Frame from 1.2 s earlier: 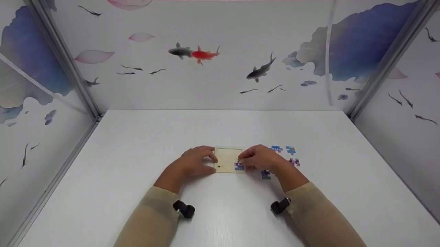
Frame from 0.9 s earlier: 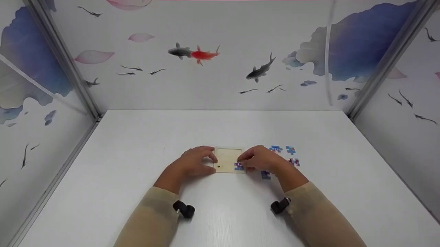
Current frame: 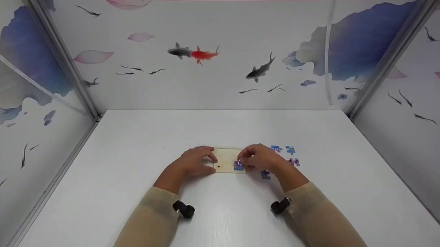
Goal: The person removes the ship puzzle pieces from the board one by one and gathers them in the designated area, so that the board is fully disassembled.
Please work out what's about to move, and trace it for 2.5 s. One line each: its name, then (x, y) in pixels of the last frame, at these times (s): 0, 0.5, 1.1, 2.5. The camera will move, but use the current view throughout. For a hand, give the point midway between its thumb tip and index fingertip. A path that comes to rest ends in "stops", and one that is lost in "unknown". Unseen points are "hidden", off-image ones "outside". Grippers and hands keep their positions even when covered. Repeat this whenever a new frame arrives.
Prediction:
blue and purple corner puzzle piece: (239, 165) (252, 160) (284, 166) (299, 175)
right hand: (243, 160) (256, 155) (287, 161) (304, 170)

